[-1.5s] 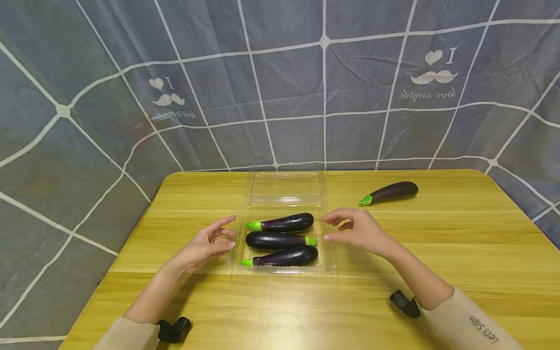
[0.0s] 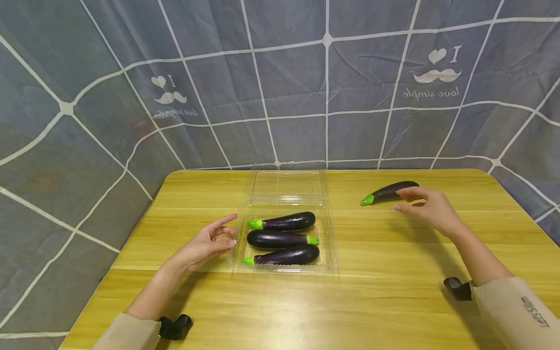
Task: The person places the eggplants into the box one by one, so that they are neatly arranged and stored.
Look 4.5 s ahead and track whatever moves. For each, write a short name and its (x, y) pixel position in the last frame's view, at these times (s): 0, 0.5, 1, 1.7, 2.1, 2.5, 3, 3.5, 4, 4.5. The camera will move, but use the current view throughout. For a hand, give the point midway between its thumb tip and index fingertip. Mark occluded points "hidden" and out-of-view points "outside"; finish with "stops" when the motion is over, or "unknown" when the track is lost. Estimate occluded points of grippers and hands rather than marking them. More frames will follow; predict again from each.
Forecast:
purple eggplant with green stem: (391, 192) (391, 192) (392, 192) (392, 190) (392, 190) (388, 189) (382, 193) (378, 195) (378, 195) (374, 193)
right hand: (394, 200) (401, 191) (401, 188) (402, 187) (400, 186) (397, 189) (392, 193) (389, 196) stops

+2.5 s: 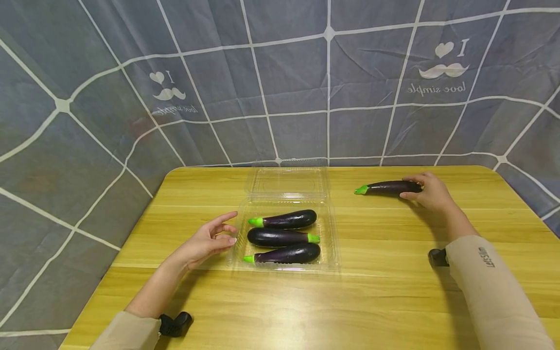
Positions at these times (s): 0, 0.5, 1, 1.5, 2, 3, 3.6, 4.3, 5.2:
purple eggplant with green stem: (390, 188) (385, 191) (381, 194) (380, 194) (376, 192) (364, 196) (349, 202) (327, 206) (301, 213)
right hand: (400, 187) (395, 191) (392, 194) (390, 194) (388, 194) (376, 197) (361, 203) (339, 207) (313, 214)

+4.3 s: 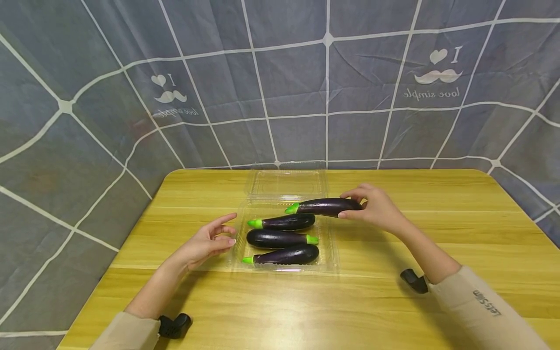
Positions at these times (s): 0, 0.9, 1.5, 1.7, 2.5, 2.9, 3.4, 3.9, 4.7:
purple eggplant with green stem: (326, 207) (300, 214) (287, 216) (286, 218) (281, 221) (282, 226) stops
right hand: (338, 208) (312, 215) (298, 216) (295, 218) (289, 223) (295, 217) (316, 196) (328, 195) (325, 196)

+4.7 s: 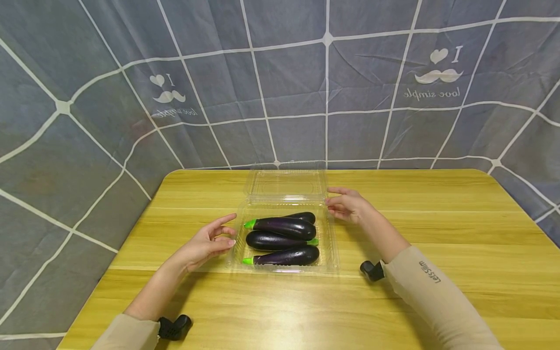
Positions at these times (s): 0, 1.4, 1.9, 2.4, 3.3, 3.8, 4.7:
clear plastic box's hinged lid: (286, 185) (283, 175) (280, 193) (279, 214) (280, 225) (281, 228) (281, 229)
right hand: (325, 197) (325, 201) (325, 202) (327, 204) (326, 203) (332, 205) (330, 240)

